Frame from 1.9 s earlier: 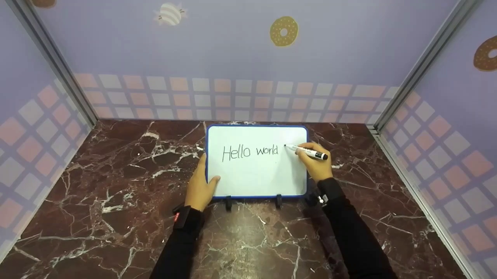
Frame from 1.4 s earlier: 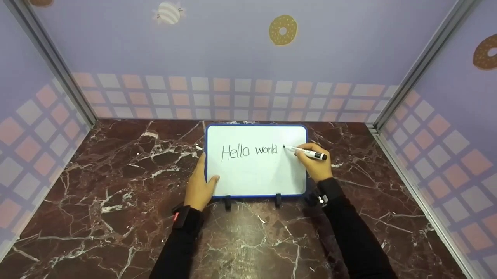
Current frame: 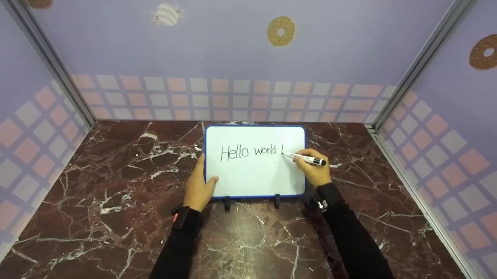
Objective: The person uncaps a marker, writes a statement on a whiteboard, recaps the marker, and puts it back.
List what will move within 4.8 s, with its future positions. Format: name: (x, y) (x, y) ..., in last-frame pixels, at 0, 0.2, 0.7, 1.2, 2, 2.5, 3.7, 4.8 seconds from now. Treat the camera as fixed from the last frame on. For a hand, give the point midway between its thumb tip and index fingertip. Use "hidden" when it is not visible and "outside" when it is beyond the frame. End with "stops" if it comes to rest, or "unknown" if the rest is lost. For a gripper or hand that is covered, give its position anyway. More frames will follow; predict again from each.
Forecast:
white marker with black end: (305, 158) (305, 158) (305, 158) (305, 159) (304, 161) (292, 172) (285, 181) (284, 183)
right hand: (292, 153) (292, 153) (292, 154) (292, 153) (291, 157) (280, 167) (273, 176) (272, 178)

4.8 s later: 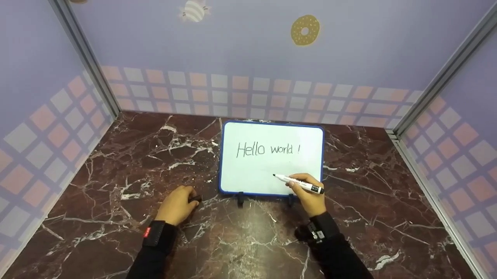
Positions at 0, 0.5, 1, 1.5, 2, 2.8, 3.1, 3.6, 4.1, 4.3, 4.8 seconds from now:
white marker with black end: (299, 183) (298, 184) (296, 188) (294, 190) (290, 194) (292, 193) (292, 193) (290, 192) (278, 192) stops
black marker cap: (195, 198) (214, 190) (236, 183) (252, 185) (258, 189) (260, 190) (260, 190) (258, 188) (251, 182) (252, 182) (255, 179)
left hand: (195, 197) (214, 189) (237, 182) (253, 184) (259, 189) (262, 188) (262, 188) (258, 186) (252, 181) (251, 180) (252, 176)
right hand: (287, 177) (286, 178) (283, 182) (282, 184) (276, 189) stops

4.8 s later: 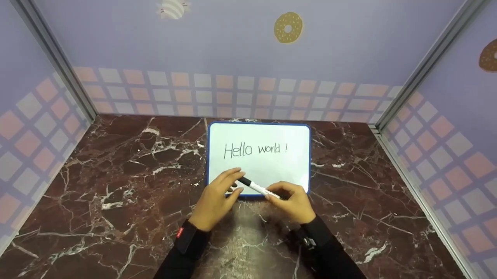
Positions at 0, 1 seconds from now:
white marker with black end: (265, 191) (331, 171)
black marker cap: (244, 181) (322, 157)
left hand: (240, 178) (230, 179)
right hand: (264, 191) (330, 174)

